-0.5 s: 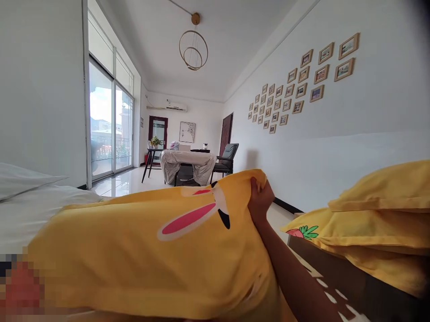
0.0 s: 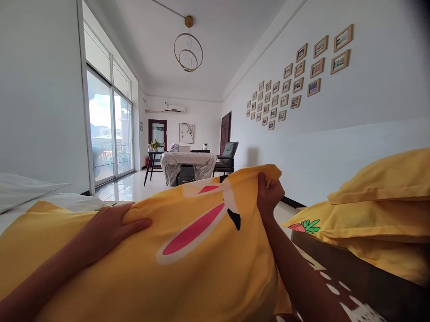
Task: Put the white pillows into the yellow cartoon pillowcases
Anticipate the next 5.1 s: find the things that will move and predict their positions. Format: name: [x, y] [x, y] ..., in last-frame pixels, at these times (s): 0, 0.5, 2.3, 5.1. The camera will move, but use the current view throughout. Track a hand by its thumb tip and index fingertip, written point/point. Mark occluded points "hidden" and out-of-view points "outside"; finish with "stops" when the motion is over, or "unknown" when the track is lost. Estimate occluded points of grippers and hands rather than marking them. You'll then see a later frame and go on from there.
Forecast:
yellow cartoon rabbit pillowcase: [148, 259] [130, 250] [145, 198] [99, 275]
left hand: [152, 211]/[138, 216] [127, 211]/[118, 218] [180, 112]/[156, 121] unknown
right hand: [261, 172]/[263, 185] [229, 177]/[229, 184] [224, 238]/[223, 248] [183, 256]/[186, 252]

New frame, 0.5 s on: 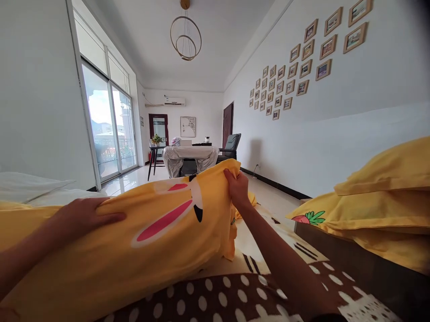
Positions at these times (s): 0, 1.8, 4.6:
yellow cartoon rabbit pillowcase: [124, 246] [137, 194] [99, 269]
left hand: [121, 208]/[113, 215] [165, 99]/[143, 112] unknown
right hand: [227, 170]/[227, 177] [223, 231]/[222, 241] [183, 249]/[185, 245]

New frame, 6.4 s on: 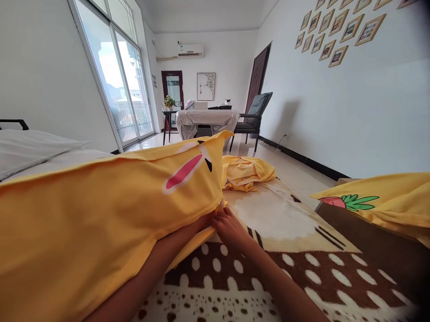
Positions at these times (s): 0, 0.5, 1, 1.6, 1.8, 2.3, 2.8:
yellow cartoon rabbit pillowcase: [107, 224] [114, 199] [121, 205] [114, 207] [113, 209] [123, 208] [119, 202]
white pillow: hidden [114, 240] [136, 246] [176, 248] [178, 247] [185, 249] [125, 251]
right hand: [217, 226]/[214, 228] [214, 228]/[214, 233] [218, 233]/[217, 238] [222, 235]/[219, 234] [222, 235]/[219, 235] [221, 237]/[222, 241] [219, 231]/[219, 237]

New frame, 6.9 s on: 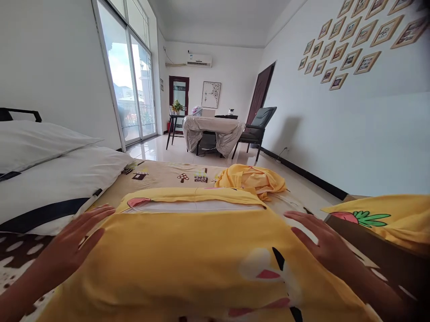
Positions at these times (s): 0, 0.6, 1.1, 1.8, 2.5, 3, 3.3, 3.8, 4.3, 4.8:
yellow cartoon rabbit pillowcase: [195, 255] [198, 245] [203, 255] [199, 260] [218, 165] [209, 183] [211, 202] [198, 239] [197, 239] [200, 229]
white pillow: [195, 207] [200, 212] [204, 217] [199, 223] hidden hidden hidden hidden hidden hidden
left hand: [103, 230]/[113, 212] [140, 184]/[135, 192] [154, 217]/[155, 201] [130, 226]/[133, 222] [160, 193]/[152, 195] [147, 175]/[151, 173] [116, 166]/[120, 173] [137, 204]/[137, 210] unknown
right hand: [291, 228]/[282, 217] [254, 194]/[264, 200] [265, 220]/[261, 216] [272, 211]/[270, 217] [266, 206]/[271, 204] [274, 188]/[270, 191] [299, 181]/[311, 191] [268, 214]/[269, 218] [276, 213]/[276, 218] [276, 213]/[274, 213]

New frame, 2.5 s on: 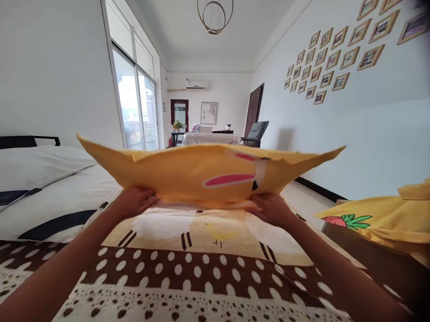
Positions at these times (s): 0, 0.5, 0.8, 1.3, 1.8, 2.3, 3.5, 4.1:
yellow cartoon rabbit pillowcase: [205, 174] [199, 190] [195, 202] [190, 240] [192, 244] [193, 231] [197, 230] [199, 232]
left hand: [158, 198]/[152, 200] [148, 185]/[152, 184] [126, 177]/[129, 181] [140, 210]/[139, 215] unknown
right hand: [247, 208]/[252, 206] [255, 193]/[253, 196] [267, 184]/[276, 192] [251, 216]/[253, 220] [260, 216]/[260, 220] [260, 216]/[258, 216] stops

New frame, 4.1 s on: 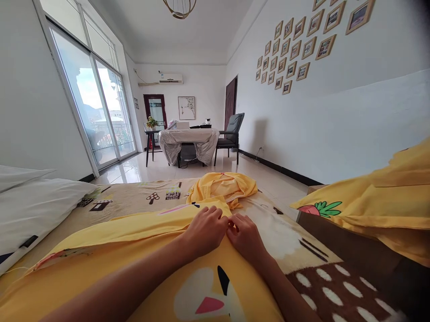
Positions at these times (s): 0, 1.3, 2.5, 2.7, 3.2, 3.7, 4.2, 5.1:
yellow cartoon rabbit pillowcase: [151, 267] [153, 265] [152, 271] [151, 271] [149, 275] [152, 283] [142, 298] [143, 304]
left hand: [224, 226]/[222, 229] [208, 231]/[203, 233] [194, 235]/[192, 238] [195, 229]/[189, 237] [184, 235]/[184, 235] [173, 227]/[174, 229] [151, 234]/[155, 237] [118, 244]/[119, 250]
right hand: [232, 225]/[229, 229] [217, 228]/[209, 225] [216, 238]/[199, 228] [214, 240]/[200, 229] [207, 243]/[197, 233] [187, 226]/[188, 229] [160, 234]/[159, 235] [139, 243]/[138, 244]

